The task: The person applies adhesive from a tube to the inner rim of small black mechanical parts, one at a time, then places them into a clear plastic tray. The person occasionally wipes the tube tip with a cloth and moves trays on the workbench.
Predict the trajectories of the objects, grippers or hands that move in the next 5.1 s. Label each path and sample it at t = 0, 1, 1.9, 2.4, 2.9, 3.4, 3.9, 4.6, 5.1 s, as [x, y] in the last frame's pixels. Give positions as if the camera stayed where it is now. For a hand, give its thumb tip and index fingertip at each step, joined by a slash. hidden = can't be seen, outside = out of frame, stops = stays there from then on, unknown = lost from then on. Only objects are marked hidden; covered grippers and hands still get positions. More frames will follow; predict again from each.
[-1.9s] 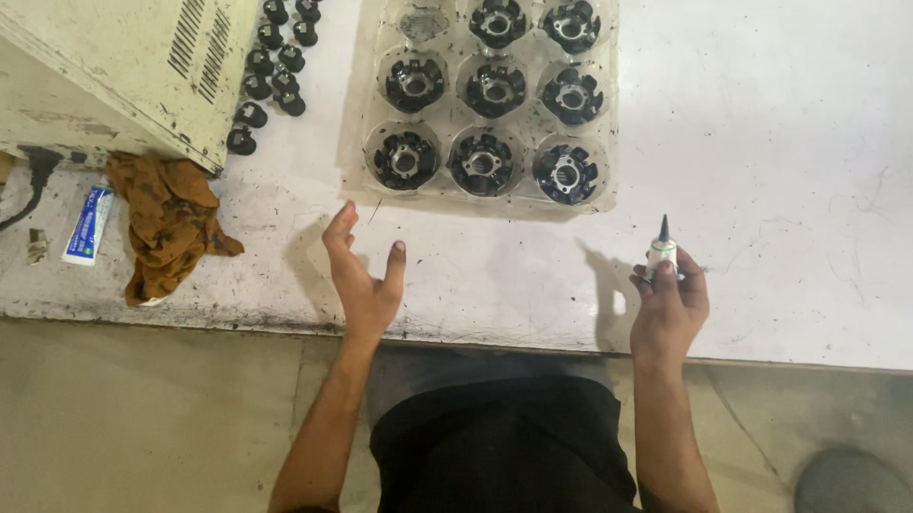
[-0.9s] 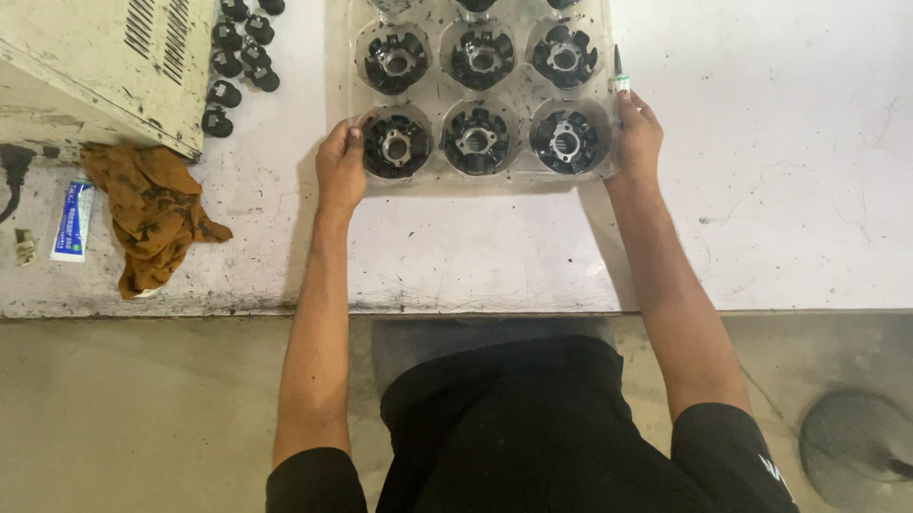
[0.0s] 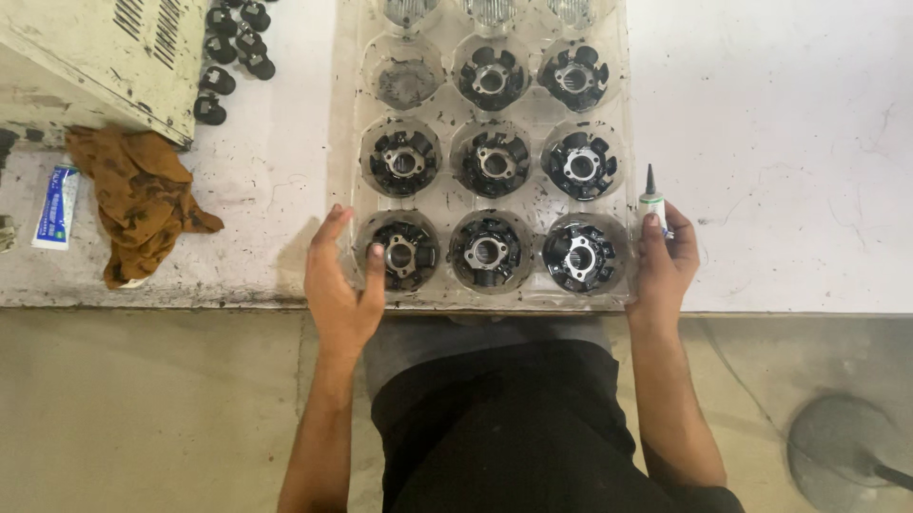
white and blue adhesive tube with black nozzle: [653, 208] [572, 296] [538, 346] [532, 344] [532, 346] [533, 348] [546, 349] [535, 342] [579, 321]
round black stator with metal hub: [399, 255] [380, 282] [420, 303] [431, 309] [440, 305] [435, 307] [434, 307] [441, 299] [377, 243]
left hand: [375, 245]/[349, 215] [389, 322]/[368, 287] [401, 331]/[431, 274] [412, 330]/[452, 281] [417, 317]/[460, 276] [413, 318]/[453, 276] [385, 306]/[419, 259] [399, 285]/[440, 254] [333, 224]/[364, 200]
right hand: [652, 217]/[658, 203] [574, 313]/[586, 283] [541, 359]/[570, 350] [539, 352]/[558, 353] [534, 356]/[556, 357] [536, 352]/[558, 360] [543, 359]/[570, 363] [537, 344]/[558, 351] [578, 329]/[611, 325]

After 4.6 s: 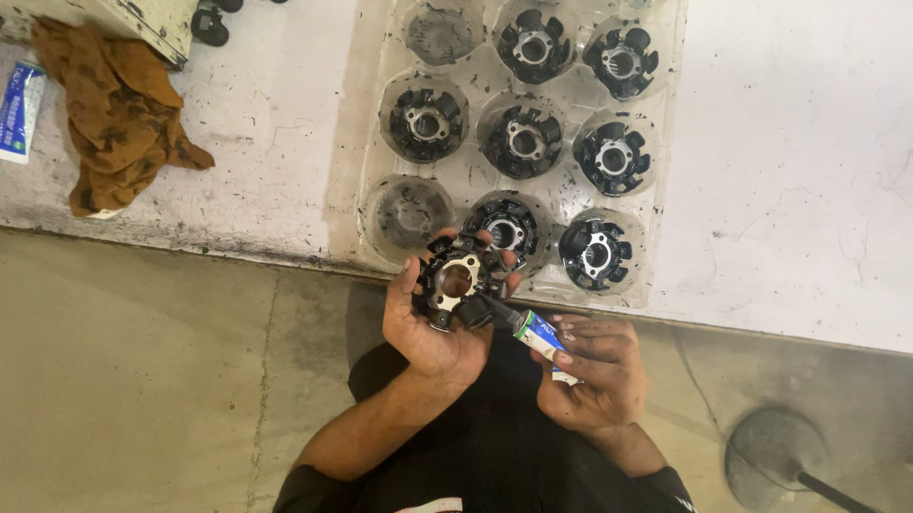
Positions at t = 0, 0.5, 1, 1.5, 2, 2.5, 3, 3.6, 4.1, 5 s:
white and blue adhesive tube with black nozzle: [539, 338] [589, 323] [598, 291] [589, 286] [595, 255] [596, 259] [603, 258] [608, 297] [556, 331] [535, 376]
round black stator with metal hub: [456, 282] [400, 213] [413, 215] [410, 218] [414, 222] [415, 227] [402, 219] stops
round black stator with metal hub: [425, 124] [425, 124] [425, 124] [425, 124] [425, 124] [425, 124] [425, 124] [429, 149] [366, 260] [446, 322]
left hand: [406, 258]/[453, 231] [344, 181]/[380, 160] [395, 176]/[411, 169] [414, 184]/[419, 174] [420, 185]/[419, 178] [404, 185]/[419, 175] [421, 136]/[407, 111] [442, 187]/[423, 153] [341, 319]/[339, 196] [441, 346]/[472, 292]
right hand: [539, 339]/[565, 351] [587, 330]/[623, 332] [595, 302]/[627, 302] [581, 289]/[604, 304] [586, 269]/[603, 282] [590, 264]/[610, 280] [595, 263]/[618, 277] [602, 311]/[635, 303] [556, 340]/[589, 337] [530, 394]/[555, 401]

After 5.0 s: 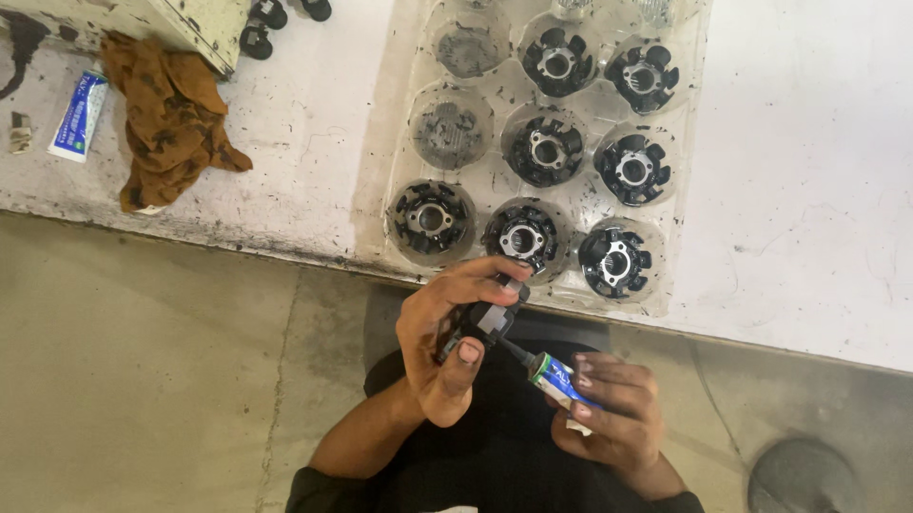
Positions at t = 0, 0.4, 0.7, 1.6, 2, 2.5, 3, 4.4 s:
white and blue adhesive tube with black nozzle: [558, 382] [556, 379] [557, 377] [567, 367] [563, 365] [566, 359] [600, 355] [610, 347]
round black stator with metal hub: [482, 316] [490, 312] [492, 304] [482, 299] [483, 299] [492, 295] [452, 114] [446, 131]
round black stator with metal hub: [522, 239] [522, 239] [522, 239] [522, 239] [522, 239] [522, 239] [522, 239] [434, 311]
left hand: [475, 341]/[503, 292] [480, 332]/[511, 285] [473, 319]/[506, 277] [433, 291]/[470, 251] [441, 283]/[479, 254] [441, 264]/[493, 251] [434, 60]/[446, 58] [432, 378]/[410, 258]
right hand: [551, 400]/[578, 406] [547, 395]/[579, 402] [549, 391]/[580, 399] [559, 379]/[587, 388] [559, 376]/[584, 385] [562, 366]/[592, 375] [598, 366]/[634, 366] [609, 358]/[642, 356]

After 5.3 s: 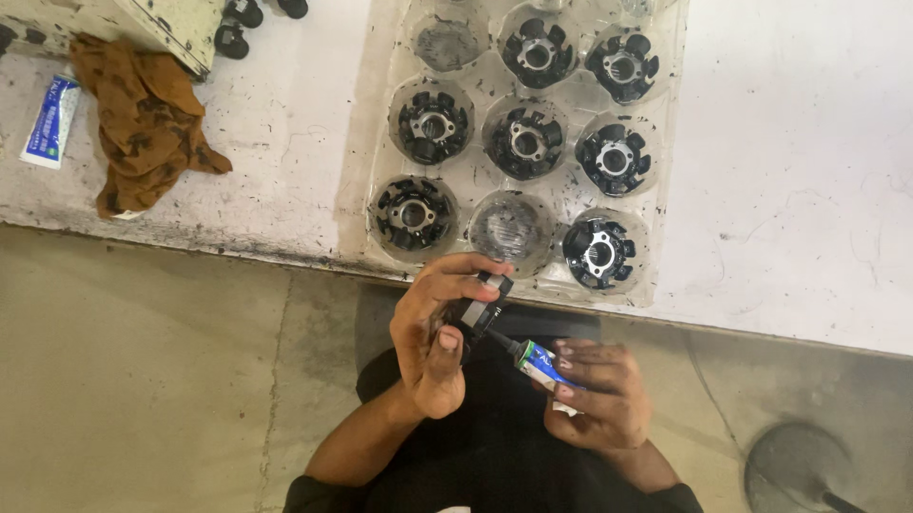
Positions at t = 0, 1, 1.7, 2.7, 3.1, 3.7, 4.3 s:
white and blue adhesive tube with black nozzle: [542, 368] [564, 364] [551, 361] [658, 359] [659, 359] [607, 346] [558, 348]
round black stator with metal hub: [474, 311] [461, 302] [469, 300] [523, 238] [513, 229] stops
round black stator with metal hub: [525, 143] [525, 143] [525, 143] [525, 143] [525, 143] [489, 239] [502, 278]
left hand: [450, 330]/[486, 290] [414, 292]/[453, 251] [423, 278]/[465, 254] [511, 212]/[530, 195] [548, 170]/[511, 144] [452, 267]/[471, 183] [467, 291]/[507, 260]
right hand: [540, 386]/[566, 387] [551, 375]/[588, 384] [548, 371]/[573, 379] [656, 371]/[696, 376] [656, 370]/[692, 379] [594, 358]/[643, 358] [553, 353]/[586, 363]

